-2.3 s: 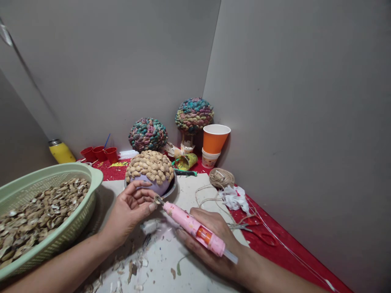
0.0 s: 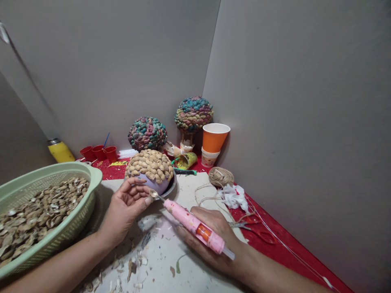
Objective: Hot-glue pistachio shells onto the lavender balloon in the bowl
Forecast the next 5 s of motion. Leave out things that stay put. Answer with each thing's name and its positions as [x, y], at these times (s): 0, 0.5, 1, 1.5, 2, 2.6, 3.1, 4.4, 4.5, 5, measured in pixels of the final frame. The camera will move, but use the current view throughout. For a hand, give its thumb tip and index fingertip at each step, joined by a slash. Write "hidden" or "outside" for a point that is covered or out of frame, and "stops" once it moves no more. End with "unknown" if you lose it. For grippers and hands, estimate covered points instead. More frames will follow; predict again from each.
pink hot glue gun: [195, 227] [190, 239] [170, 250] [166, 249] stops
pistachio shell: [153, 195] [135, 178] [129, 177] [127, 179] [133, 177] [139, 177] stops
left hand: [151, 198]/[143, 184] [133, 181]/[124, 174] [131, 180]/[125, 180] [132, 180]/[124, 181] [139, 180]/[133, 180] [141, 180]/[139, 182] [140, 184]/[139, 180] [140, 185]/[139, 181] [134, 180]/[133, 177] [132, 170]/[132, 159]
right hand: [181, 229]/[196, 238] [176, 242]/[190, 246] [182, 272]/[179, 250] [158, 185]/[153, 164] [152, 165]/[147, 155] [152, 166]/[147, 154] [152, 166]/[147, 154] [153, 166]/[148, 155] [153, 166]/[149, 155] [155, 167]/[154, 156]

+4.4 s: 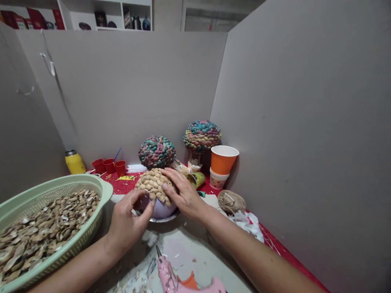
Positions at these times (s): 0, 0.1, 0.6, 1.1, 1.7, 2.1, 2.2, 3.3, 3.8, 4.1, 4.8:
left hand: [151, 203]/[150, 199] [145, 197]/[144, 194] [143, 186]/[143, 175] [145, 191]/[144, 179] [146, 191]/[144, 179] [155, 199]/[145, 176] [156, 200]/[146, 175] [155, 200]/[148, 176] [155, 199]/[148, 176] [155, 199]/[149, 175] [148, 215]/[147, 202]
right hand: [164, 185]/[159, 173] [164, 185]/[160, 173] [167, 187]/[166, 176] [158, 203]/[154, 202] [162, 202]/[158, 197] [172, 183]/[169, 169] [171, 184]/[167, 170] [170, 183]/[166, 171] [170, 184]/[166, 172] [170, 184]/[166, 172] [176, 178]/[171, 167]

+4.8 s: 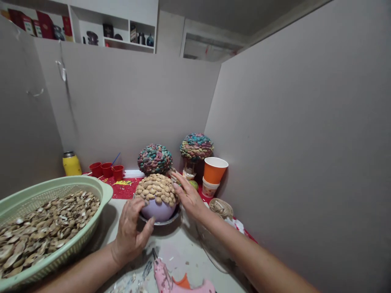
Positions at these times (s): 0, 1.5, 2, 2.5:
pink hot glue gun: [170, 282] [265, 235] [208, 184] [206, 192]
shell-covered lavender balloon: [156, 198] [154, 207] [160, 216] [162, 216]
shallow metal bowl: [159, 218] [154, 225] [160, 237] [163, 238]
left hand: [148, 217]/[148, 204] [155, 244]/[160, 245] [162, 261]/[165, 264] [167, 266]/[172, 265]
right hand: [175, 184]/[170, 174] [241, 241]/[236, 251] [195, 182]/[193, 191] [194, 187]/[192, 195]

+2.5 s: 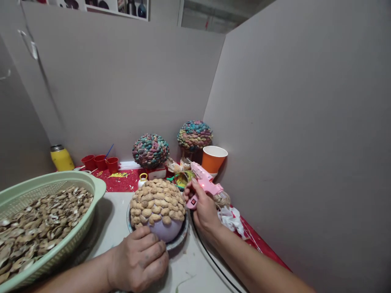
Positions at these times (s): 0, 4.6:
shell-covered lavender balloon: [158, 210] [163, 221]
left hand: [163, 261]/[169, 258] [45, 193]/[48, 195]

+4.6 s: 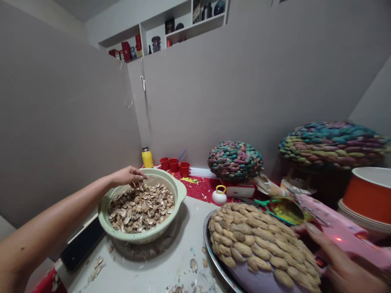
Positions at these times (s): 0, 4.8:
left hand: [147, 179]/[147, 181] [161, 208]/[168, 205]

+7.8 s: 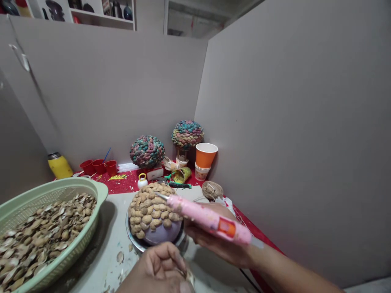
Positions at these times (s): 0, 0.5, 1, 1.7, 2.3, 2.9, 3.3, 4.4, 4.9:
pink hot glue gun: [209, 219] [212, 226] [210, 227] [208, 229] [219, 241] [206, 262] [205, 264] [217, 248] [212, 244]
pistachio shell: [190, 278] [159, 247] [161, 229] [160, 230] [174, 251] [184, 275] [182, 273] [180, 278] [161, 238]
left hand: [187, 288]/[180, 271] [158, 256]/[156, 253] [152, 246]/[160, 238] [152, 240]/[159, 236] [165, 257]/[160, 254] [185, 281]/[172, 272] [182, 283]/[173, 270] [173, 285]/[179, 285] [163, 243]/[156, 240]
right hand: [184, 231]/[197, 238] [198, 233]/[196, 242] [195, 233]/[200, 240] [193, 235]/[195, 239] [195, 245]/[202, 253] [185, 269]/[186, 275] [183, 271]/[185, 273] [193, 244]/[198, 255] [192, 245]/[202, 254]

